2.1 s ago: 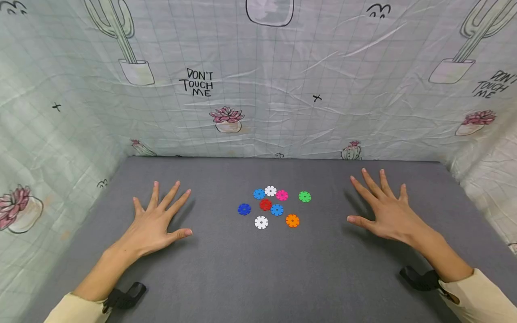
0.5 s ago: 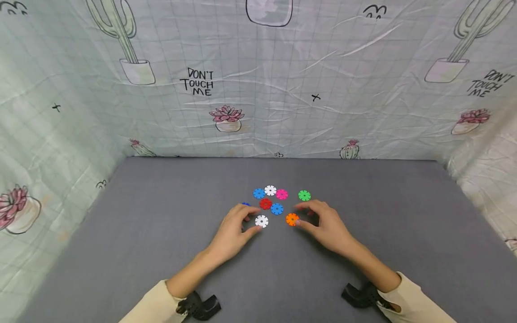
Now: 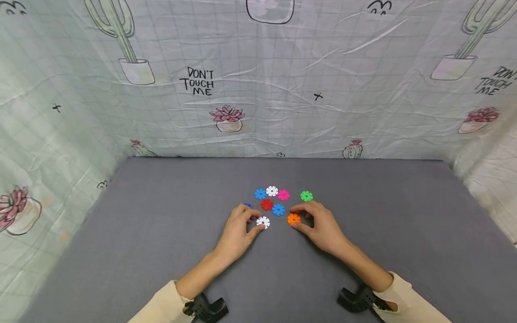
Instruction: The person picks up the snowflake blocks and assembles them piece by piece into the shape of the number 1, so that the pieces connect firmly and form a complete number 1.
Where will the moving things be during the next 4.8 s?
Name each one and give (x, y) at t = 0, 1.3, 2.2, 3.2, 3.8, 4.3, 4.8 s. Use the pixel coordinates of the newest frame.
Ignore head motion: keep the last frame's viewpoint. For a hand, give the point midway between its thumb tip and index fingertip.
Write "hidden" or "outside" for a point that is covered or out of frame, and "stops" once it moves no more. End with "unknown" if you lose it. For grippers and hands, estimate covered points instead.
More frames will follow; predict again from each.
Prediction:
white snowflake block: (263, 223) (270, 231) (267, 224) (270, 231) (270, 239) (270, 242) (270, 243)
orange snowflake block: (294, 220) (292, 220) (287, 222) (283, 229) (282, 237) (281, 241) (281, 242)
left hand: (261, 222) (267, 231) (265, 226) (270, 233) (270, 241) stops
right hand: (290, 219) (287, 222) (284, 222) (281, 228) (279, 236) (279, 241) (278, 242)

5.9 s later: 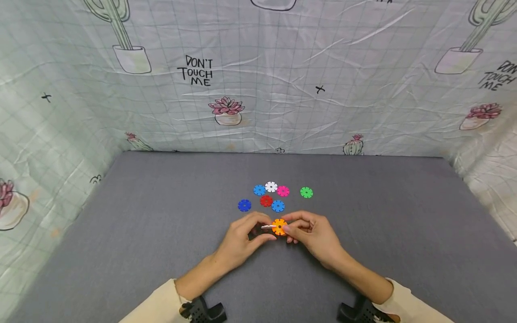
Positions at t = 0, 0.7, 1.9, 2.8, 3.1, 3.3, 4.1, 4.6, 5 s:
light blue snowflake block: (278, 205) (278, 205) (279, 205) (288, 204) (289, 215) (288, 219) (287, 226) (286, 228) (286, 230)
right hand: (281, 224) (285, 208) (274, 205) (285, 203) (287, 214) (286, 220) (285, 228) (286, 234) (286, 237)

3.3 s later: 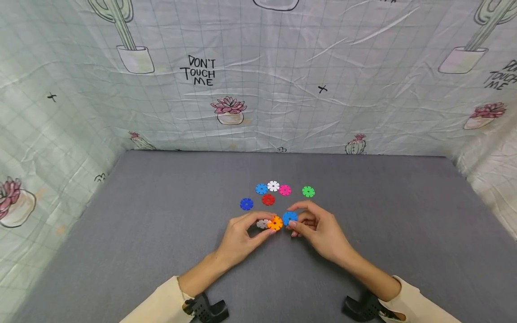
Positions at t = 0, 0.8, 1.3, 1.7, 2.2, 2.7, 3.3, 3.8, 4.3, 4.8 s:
white snowflake block: (263, 223) (263, 226) (263, 228) (262, 228) (262, 231) (263, 233) (258, 228) stops
orange snowflake block: (275, 223) (275, 227) (275, 228) (274, 230) (275, 232) (275, 232) (268, 226) stops
light blue snowflake block: (290, 218) (288, 225) (288, 228) (287, 229) (287, 232) (286, 229) (280, 224) stops
right hand: (288, 219) (286, 227) (287, 233) (288, 236) (287, 238) (285, 233) (302, 201) (305, 188) stops

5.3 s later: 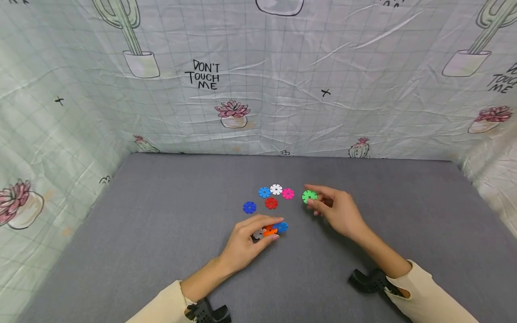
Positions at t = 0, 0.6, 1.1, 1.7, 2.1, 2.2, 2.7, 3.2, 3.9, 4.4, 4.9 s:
orange snowflake block: (271, 231) (270, 230) (271, 231) (273, 235) (274, 237) (274, 237) (273, 239) (274, 239) (274, 238) (268, 234) (263, 240)
light blue snowflake block: (280, 227) (281, 226) (282, 228) (283, 232) (284, 233) (284, 234) (285, 236) (285, 237) (285, 237) (279, 233) (274, 238)
green snowflake block: (309, 197) (304, 219) (298, 227) (298, 229) (297, 232) (297, 232) (296, 235) (297, 235) (295, 234) (289, 234) (285, 239)
left hand: (279, 229) (278, 229) (279, 230) (281, 234) (282, 238) (282, 238) (281, 241) (281, 241) (283, 239) (281, 237) (282, 244)
right hand: (305, 196) (301, 219) (297, 226) (296, 229) (296, 233) (297, 235) (298, 239) (298, 239) (295, 237) (292, 235) (289, 239)

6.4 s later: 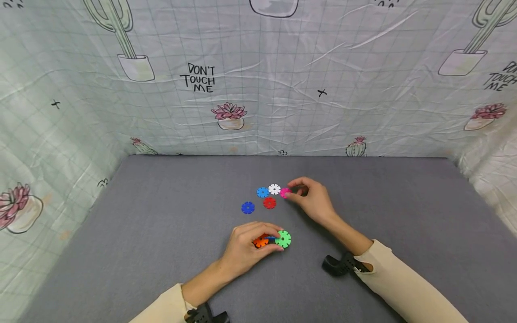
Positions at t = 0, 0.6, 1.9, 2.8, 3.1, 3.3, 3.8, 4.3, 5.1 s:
green snowflake block: (284, 239) (282, 237) (281, 234) (281, 234) (280, 236) (278, 238) (279, 238) (277, 237) (274, 235)
pink snowflake block: (286, 193) (286, 192) (298, 215) (294, 232) (293, 235) (291, 237) (289, 237) (287, 235) (286, 232)
right hand: (286, 191) (284, 192) (297, 214) (293, 233) (291, 237) (290, 240) (290, 242) (289, 239) (291, 231)

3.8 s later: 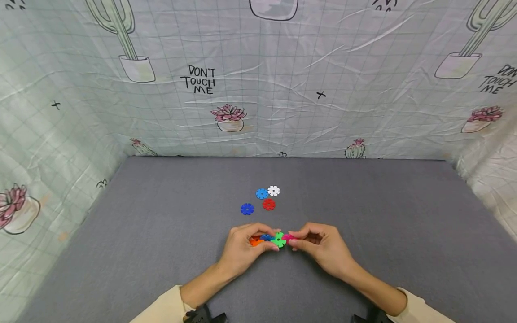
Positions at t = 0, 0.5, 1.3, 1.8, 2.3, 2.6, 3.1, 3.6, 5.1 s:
green snowflake block: (279, 240) (277, 238) (274, 236) (273, 235) (273, 235) (272, 235) stops
pink snowflake block: (289, 238) (287, 236) (286, 233) (286, 232) (286, 232) (284, 232) stops
white snowflake block: (274, 191) (274, 191) (274, 191) (274, 191) (274, 191) (273, 190) (274, 190) (274, 190) (292, 204)
left hand: (276, 244) (279, 241) (280, 237) (280, 236) (280, 235) (280, 235) (279, 234) stops
right hand: (290, 243) (289, 240) (291, 232) (291, 210) (276, 195) (271, 190) (271, 189) (271, 191) (289, 203)

